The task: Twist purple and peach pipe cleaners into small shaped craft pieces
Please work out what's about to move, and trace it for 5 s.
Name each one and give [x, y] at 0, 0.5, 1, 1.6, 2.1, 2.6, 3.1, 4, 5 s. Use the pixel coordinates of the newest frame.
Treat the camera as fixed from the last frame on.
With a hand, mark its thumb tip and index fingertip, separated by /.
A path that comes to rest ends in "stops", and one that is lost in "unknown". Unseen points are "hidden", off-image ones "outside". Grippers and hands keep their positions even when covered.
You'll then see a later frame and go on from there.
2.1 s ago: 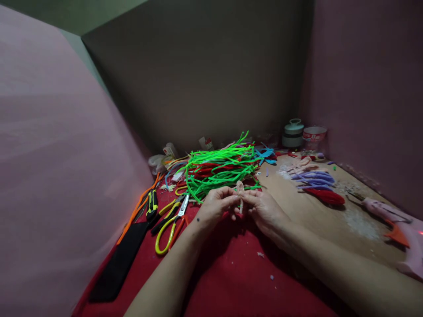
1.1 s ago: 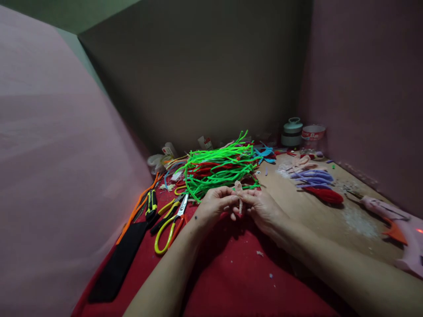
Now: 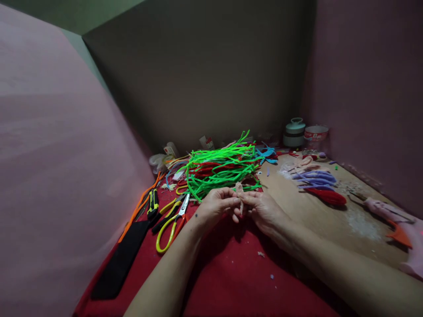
right hand: [238, 194]/[239, 203] [237, 194]/[240, 206] [239, 194]/[240, 203] [240, 191]/[242, 200] [239, 190]/[241, 196] [238, 191]/[241, 200] [235, 196]/[237, 207] [232, 196]/[237, 203] [236, 203]/[240, 209]

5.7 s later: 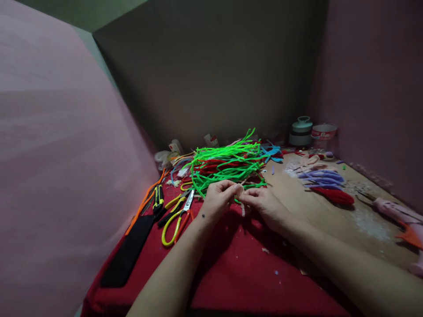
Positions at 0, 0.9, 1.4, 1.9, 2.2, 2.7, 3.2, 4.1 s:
small shaped peach pipe cleaner piece: [241, 197] [249, 186] [252, 185] [243, 200] [243, 202] [242, 205] [243, 204] [241, 199]
left hand: [241, 185]/[241, 192] [250, 199]/[245, 205] [250, 199]/[249, 201] [241, 189]/[242, 189] [241, 190]/[243, 193] [242, 194]/[240, 200] [241, 189]/[242, 195] [242, 195]/[239, 201]
right hand: [238, 194]/[246, 208] [244, 190]/[245, 193] [246, 187]/[250, 192] [237, 197]/[245, 209] [236, 199]/[244, 211] [236, 205]/[246, 214] [237, 203]/[247, 214] [238, 206]/[243, 209]

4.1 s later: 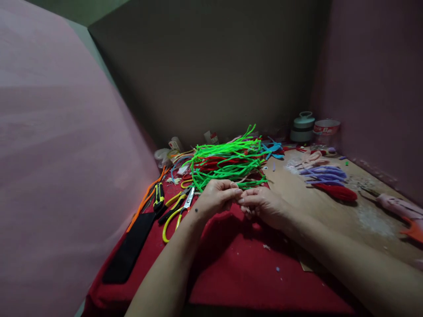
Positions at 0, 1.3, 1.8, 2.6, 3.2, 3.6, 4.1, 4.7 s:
left hand: [243, 191]/[239, 198] [239, 196]/[238, 195] [240, 195]/[241, 198] [244, 189]/[242, 193] [240, 196]/[241, 196] [243, 191]/[241, 195] [241, 190]/[242, 189] [241, 189]/[241, 188]
right hand: [239, 203]/[243, 205] [240, 193]/[246, 200] [240, 189]/[244, 201] [242, 190]/[247, 200] [241, 192]/[246, 203] [242, 191]/[246, 202] [242, 190]/[240, 198] [242, 190]/[240, 195]

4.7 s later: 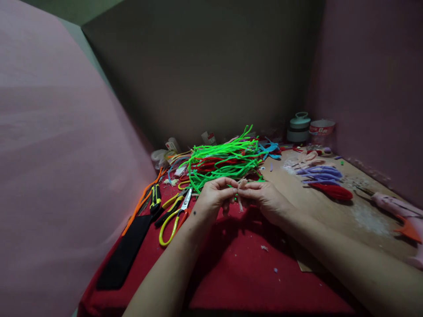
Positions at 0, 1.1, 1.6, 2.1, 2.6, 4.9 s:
small shaped peach pipe cleaner piece: [241, 189] [244, 203] [245, 186] [245, 191] [243, 194] [292, 167]
left hand: [238, 190]/[239, 189] [241, 191]/[242, 197] [241, 185]/[237, 191] [248, 197]/[243, 205] [246, 195]/[242, 201] [281, 155]/[277, 162]
right hand: [239, 191]/[237, 196] [241, 203]/[246, 210] [242, 187]/[245, 194] [245, 182]/[243, 182] [244, 183]/[242, 183] [229, 201]/[231, 204]

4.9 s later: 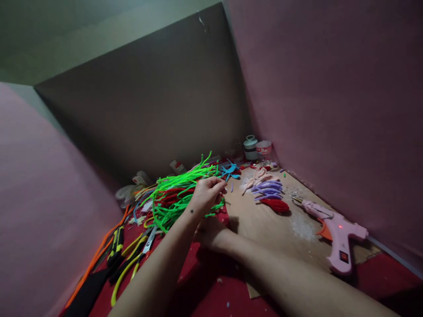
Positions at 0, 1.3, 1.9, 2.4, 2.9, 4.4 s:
long peach pipe cleaner: hidden [186, 227] [184, 233] [183, 214] [202, 211] [215, 269]
left hand: [227, 182]/[226, 188] [170, 238]/[173, 240] [171, 238]/[175, 242] [165, 225]/[168, 228] [181, 225]/[184, 225] [186, 225]/[194, 221]
right hand: [190, 235]/[194, 237] [195, 241]/[189, 232] [193, 232]/[191, 229] [194, 224]/[194, 213] [195, 218]/[198, 210] [189, 230]/[186, 238]

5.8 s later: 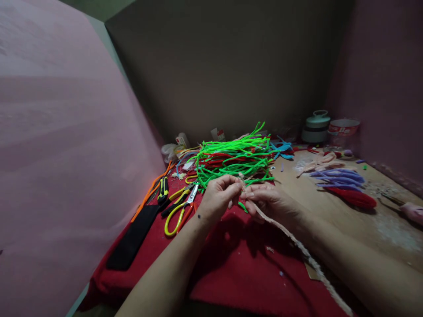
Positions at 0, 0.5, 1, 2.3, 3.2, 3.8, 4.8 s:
long peach pipe cleaner: [292, 238] [278, 238] [271, 236] [272, 237] [293, 233] [304, 227] [284, 242]
left hand: [245, 185]/[243, 188] [244, 188]/[243, 190] [244, 192]/[244, 192] [246, 193]/[246, 196] [249, 189]/[247, 193] [247, 188]/[245, 194] [243, 183]/[246, 187]
right hand: [248, 196]/[245, 200] [244, 195]/[246, 200] [243, 196]/[246, 201] [244, 197]/[249, 202] [244, 192]/[249, 199] [246, 199]/[248, 205] [247, 205]/[244, 203]

